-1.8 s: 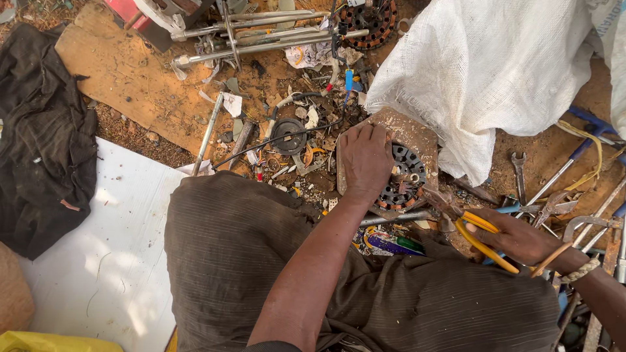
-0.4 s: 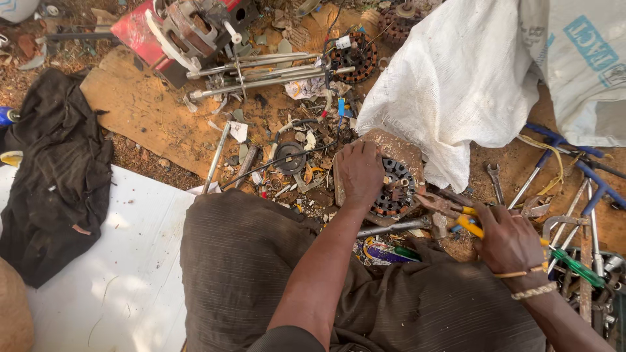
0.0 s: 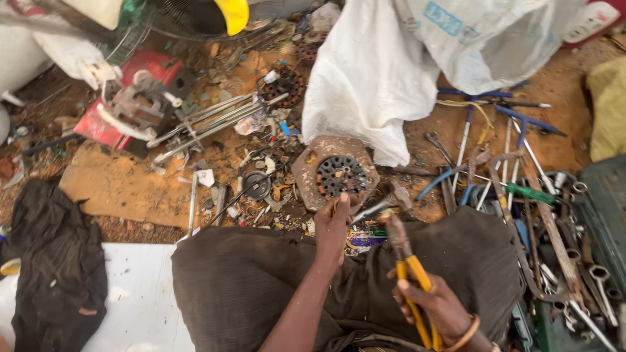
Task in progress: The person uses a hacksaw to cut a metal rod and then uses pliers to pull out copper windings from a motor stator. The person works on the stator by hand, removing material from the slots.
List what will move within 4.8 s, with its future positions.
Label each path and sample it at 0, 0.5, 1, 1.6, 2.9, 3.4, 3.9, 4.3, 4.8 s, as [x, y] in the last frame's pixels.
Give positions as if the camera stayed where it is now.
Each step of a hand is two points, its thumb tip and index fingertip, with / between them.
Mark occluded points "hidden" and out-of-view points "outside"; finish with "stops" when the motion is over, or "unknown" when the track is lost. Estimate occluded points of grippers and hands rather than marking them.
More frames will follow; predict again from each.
yellow-handled pliers: [407, 266] [343, 281] [367, 269] [337, 294] [369, 276] [369, 254] [390, 263] [391, 263] [390, 258]
round slotted motor stator: [341, 178] [341, 178] [341, 178] [341, 178] [341, 178] [341, 178] [363, 189] stops
left hand: [345, 196]/[358, 201] [315, 213]/[324, 226] outside [340, 275]/[349, 269] [361, 288]/[354, 260] [353, 245]/[362, 231] [353, 184]/[355, 165] [353, 187]/[364, 167] [349, 186]/[360, 168]
right hand: [401, 282]/[391, 277] [339, 293]/[336, 303] [391, 265]/[378, 254] [334, 312]/[331, 294] outside [369, 273]/[376, 249] [382, 285]/[386, 280] [377, 283]/[390, 271] [382, 278]/[395, 270]

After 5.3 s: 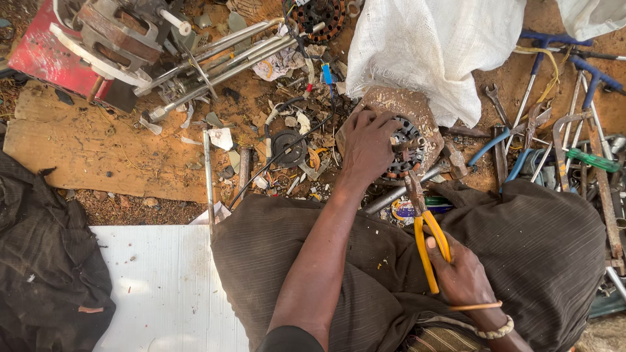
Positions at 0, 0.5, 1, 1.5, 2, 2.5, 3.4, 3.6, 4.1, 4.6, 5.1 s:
yellow-handled pliers: [424, 223] [464, 180] [451, 178] [458, 176] [451, 179] [456, 173] [447, 157] [469, 147] [475, 159] [468, 152] [464, 162]
round slotted motor stator: [400, 147] [394, 147] [389, 151] [390, 149] [388, 150] [392, 150] [391, 140] [391, 138] [394, 140] [395, 143] [395, 148]
left hand: [386, 143]/[398, 126] [379, 130]/[374, 117] [369, 135]/[370, 119] [373, 135]/[372, 117] [368, 133]/[367, 118] [370, 135]/[367, 121] [374, 128]/[374, 110] [382, 118]/[379, 108] [382, 124]/[367, 118] [370, 134]/[371, 119] [377, 121]/[378, 120]
right hand: [427, 238]/[431, 232] [473, 198]/[481, 194] [453, 187]/[455, 175] [467, 187]/[459, 166] [460, 188]/[453, 173] [454, 187]/[465, 189] [471, 167]/[463, 143] [493, 164]/[486, 136] [487, 170]/[482, 156] [481, 163]/[479, 148] [459, 169]/[469, 151]

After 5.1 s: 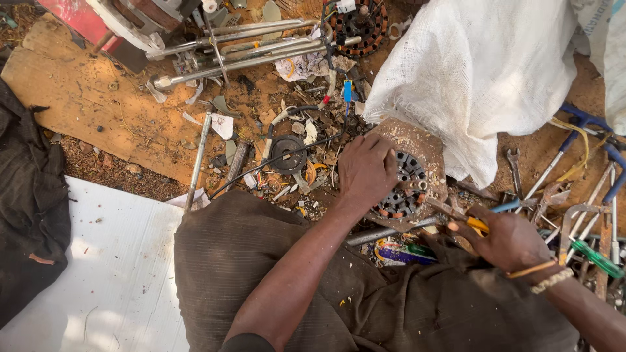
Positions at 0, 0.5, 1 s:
yellow-handled pliers: [466, 219] [456, 227] [447, 224]
right hand: [458, 225]/[473, 209] [442, 231]/[457, 221] [435, 237]/[443, 214]

